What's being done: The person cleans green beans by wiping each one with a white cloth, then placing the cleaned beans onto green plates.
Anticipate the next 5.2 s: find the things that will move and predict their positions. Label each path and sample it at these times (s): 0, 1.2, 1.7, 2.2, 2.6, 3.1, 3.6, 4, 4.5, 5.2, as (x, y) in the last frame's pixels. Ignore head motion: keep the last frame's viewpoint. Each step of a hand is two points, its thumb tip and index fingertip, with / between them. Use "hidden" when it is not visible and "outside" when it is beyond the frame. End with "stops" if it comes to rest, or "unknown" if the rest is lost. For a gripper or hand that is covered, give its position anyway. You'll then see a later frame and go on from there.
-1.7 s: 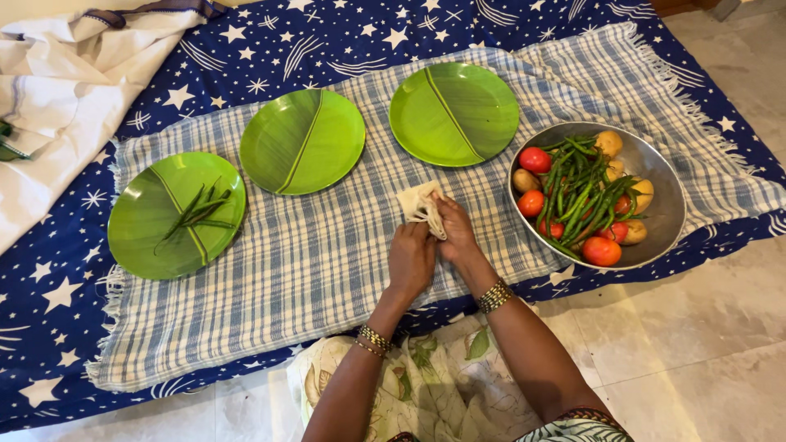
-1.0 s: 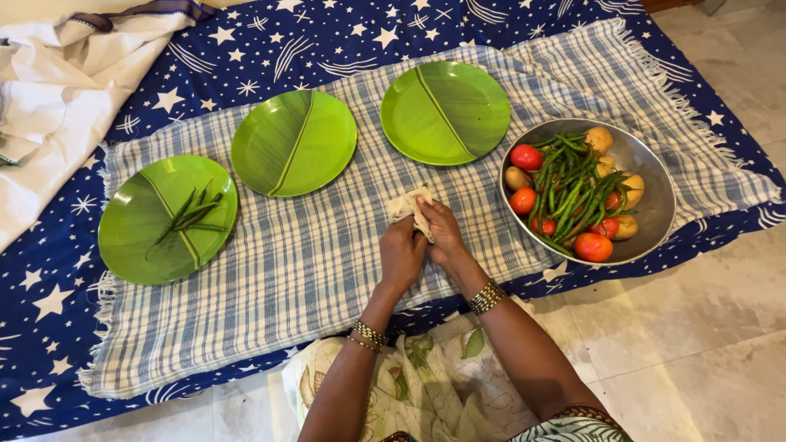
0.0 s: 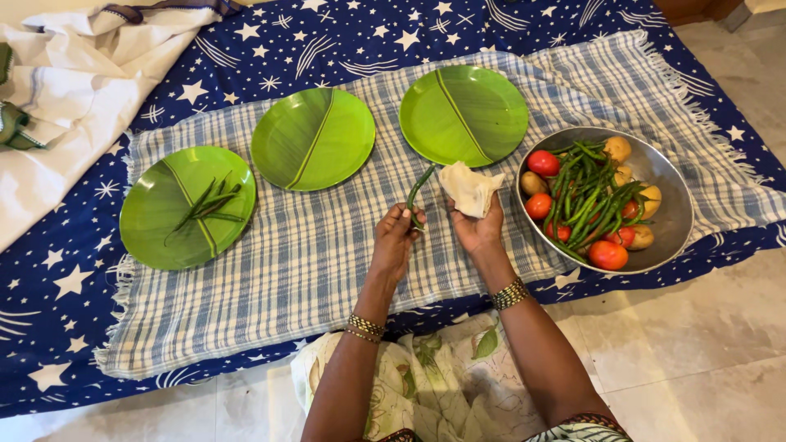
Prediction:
white cloth: (469, 189) (473, 183) (441, 193) (425, 202) (431, 198) (431, 195) (420, 202) (404, 223) (425, 203) (438, 200)
curved green bean: (416, 190) (380, 194) (155, 195) stops
green bean: hidden hidden hidden hidden hidden (565, 187) (392, 222) (386, 211) (407, 215) (435, 219)
left hand: (407, 208)/(417, 210) (380, 207)/(384, 214) (327, 192)/(315, 180) (591, 227)/(579, 225) (575, 217)/(571, 199) (577, 188)/(561, 181) (382, 210)/(392, 208) (388, 211)/(392, 197) (420, 231)/(424, 229) (429, 229)/(426, 235)
right hand: (495, 185)/(476, 176) (488, 178)/(480, 173) (456, 185)/(447, 182) (444, 196)/(432, 195) (448, 192)/(435, 191) (448, 189)/(436, 188) (446, 189)/(426, 191) (402, 214)/(391, 214) (432, 198)/(425, 190) (449, 194)/(440, 192)

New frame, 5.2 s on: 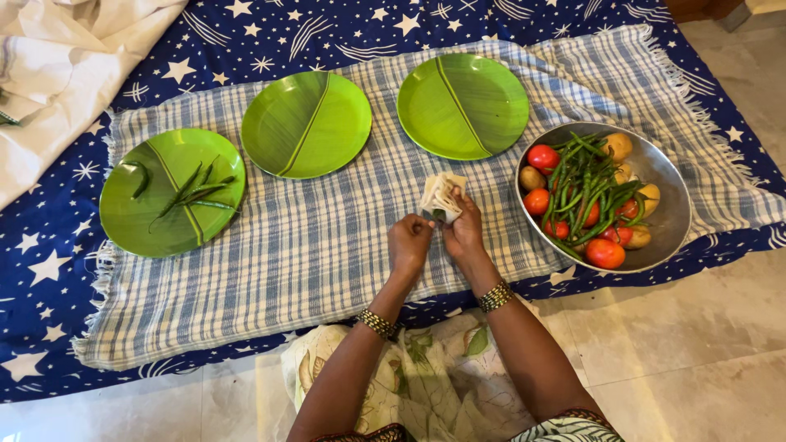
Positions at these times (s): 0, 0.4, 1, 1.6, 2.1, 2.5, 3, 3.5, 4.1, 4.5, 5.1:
green bean: (438, 215) (426, 217) hidden hidden (437, 181) (439, 182) (440, 178) hidden hidden hidden hidden
right hand: (454, 190)/(444, 188) (441, 194)/(434, 188) (439, 199)/(435, 194) (434, 207)/(431, 201) (428, 209)/(427, 199) (428, 208)/(427, 198) (433, 203)/(432, 195) (441, 199)/(439, 192) (440, 201)/(439, 194) (444, 198)/(442, 192) (434, 203)/(431, 197)

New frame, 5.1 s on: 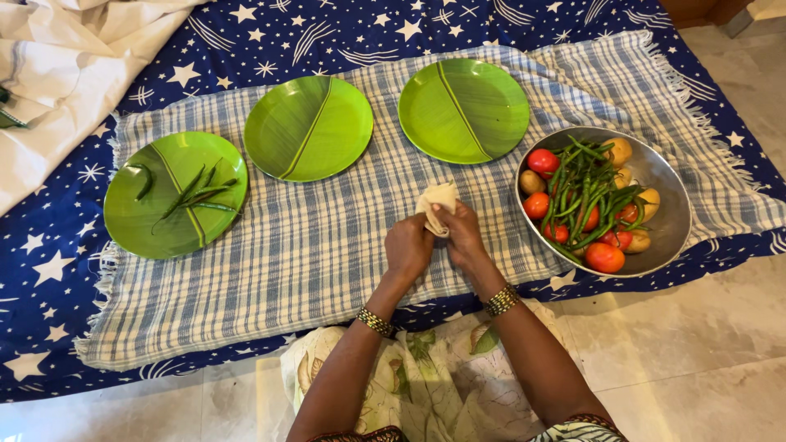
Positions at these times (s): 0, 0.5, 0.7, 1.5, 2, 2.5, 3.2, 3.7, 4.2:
white cloth: (436, 205) (443, 202) (457, 198) (478, 193) (476, 194) (463, 190) (451, 193) (451, 195) (440, 199)
long dark green bean: hidden hidden hidden hidden hidden hidden (579, 211) (440, 194) hidden
left hand: (429, 226)/(427, 229) (434, 226)/(433, 227) (434, 226)/(431, 233) (328, 192)/(331, 192) (377, 182)/(364, 165) (577, 222)/(570, 210) (582, 213)/(571, 210) (422, 217)/(422, 212) (437, 226)/(433, 215)
right hand: (436, 205)/(433, 199) (441, 202)/(438, 196) (456, 196)/(453, 189) (483, 186)/(479, 183) (481, 186)/(478, 182) (489, 186)/(469, 180) (478, 185)/(449, 181) (470, 194)/(448, 184) (453, 195)/(439, 194)

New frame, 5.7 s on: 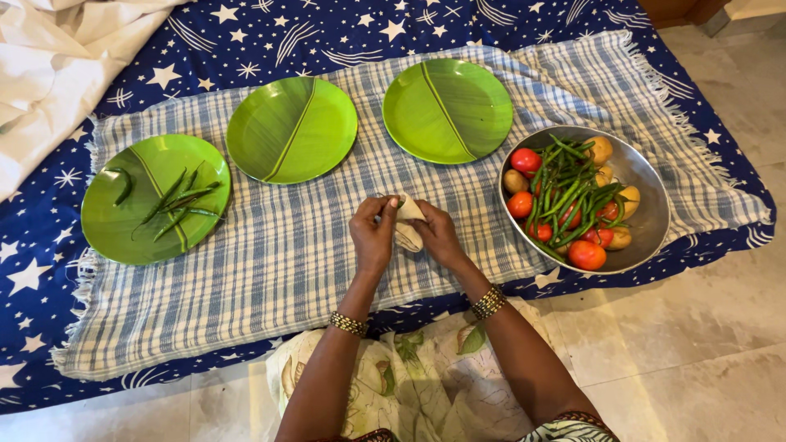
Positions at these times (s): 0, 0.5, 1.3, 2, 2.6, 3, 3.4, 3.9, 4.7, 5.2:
white cloth: (409, 223) (399, 230) (449, 189) (412, 204) (427, 203) (461, 191) (482, 176) (413, 200) (460, 193) (451, 185)
long dark green bean: (399, 203) (371, 200) (346, 191) (437, 187) (446, 213) (451, 229) (423, 202) (431, 193) (443, 228) (406, 184)
left hand: (396, 200)/(398, 199) (344, 186)/(352, 191) (322, 193)/(331, 198) (405, 218)/(405, 224) (424, 234)/(427, 231) (442, 246)/(443, 247) (412, 232)/(416, 228) (415, 220)/(413, 216) (432, 239)/(437, 253) (402, 215)/(408, 219)
right hand: (409, 219)/(402, 208) (402, 226)/(395, 223) (470, 185)/(452, 176) (428, 205)/(411, 208) (446, 197)/(426, 197) (474, 184)/(460, 182) (503, 180)/(486, 167) (426, 212)/(416, 200) (473, 189)/(460, 186) (485, 185)/(459, 174)

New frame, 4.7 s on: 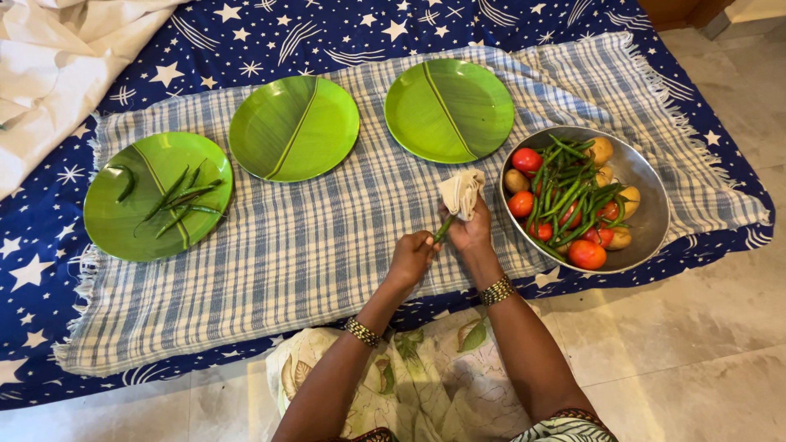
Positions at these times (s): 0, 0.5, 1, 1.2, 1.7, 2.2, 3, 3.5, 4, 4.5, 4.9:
white cloth: (462, 193) (453, 184) (420, 207) (426, 206) (466, 188) (403, 201) (461, 188) (448, 190) stops
long dark green bean: (445, 227) (408, 183) (434, 177) (440, 182) (442, 221) (427, 183) (256, 185) (202, 172) stops
green bean: hidden hidden hidden hidden hidden hidden hidden hidden hidden (547, 192) (437, 197)
left hand: (434, 238)/(439, 252) (404, 214)/(410, 218) (417, 228)/(419, 220) (421, 231)/(424, 233) (426, 233)/(421, 245) (403, 219)/(399, 216) (261, 182)/(247, 192) (426, 197)/(418, 181) (538, 218)/(533, 210) (524, 210)/(516, 209) (416, 216)/(412, 216)
right hand: (475, 188)/(462, 186) (487, 184)/(461, 174) (437, 202)/(425, 202) (439, 200)/(430, 195) (477, 186)/(465, 181) (418, 208)/(406, 200) (478, 185)/(467, 181) (465, 189)/(453, 184) stops

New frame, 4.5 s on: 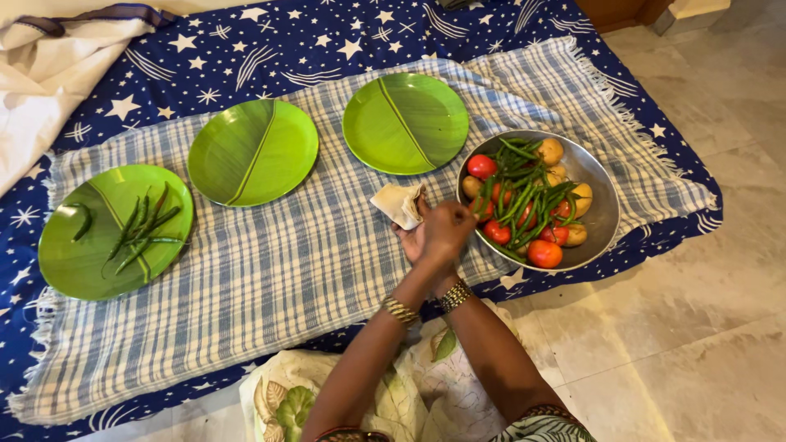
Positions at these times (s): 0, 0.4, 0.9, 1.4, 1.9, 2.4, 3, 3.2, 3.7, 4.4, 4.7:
white cloth: (399, 204) (403, 203) (377, 204) (371, 214) (412, 197) (375, 214) (399, 209) (421, 200) (424, 193) (373, 226) (357, 218)
green bean: (483, 203) (382, 215) (359, 213) (370, 219) (382, 225) (358, 213) (379, 248) (331, 244) (257, 215) (118, 222) (118, 222)
short green bean: hidden hidden hidden hidden (348, 234) (348, 234) (348, 234) (348, 234) (348, 234) (350, 211) (328, 205)
green bean: hidden (429, 214) (383, 225) stops
left hand: (475, 218)/(468, 218) (369, 234)/(366, 233) (362, 231)/(367, 233) (377, 242)/(374, 243) (376, 236)/(379, 241) (363, 230)/(364, 227) (379, 265)/(374, 268) (323, 254)/(320, 261) (273, 228)/(276, 225) (348, 223)/(345, 220) (335, 221)/(339, 223)
right hand: (424, 201)/(412, 197) (424, 199)/(411, 197) (401, 206)/(383, 203) (379, 219)/(374, 213) (428, 195)/(420, 189) (390, 215)/(382, 211) (404, 205)/(402, 197) (427, 195)/(426, 187) (439, 192)/(427, 183) (407, 203)/(366, 206) (397, 207)/(367, 204)

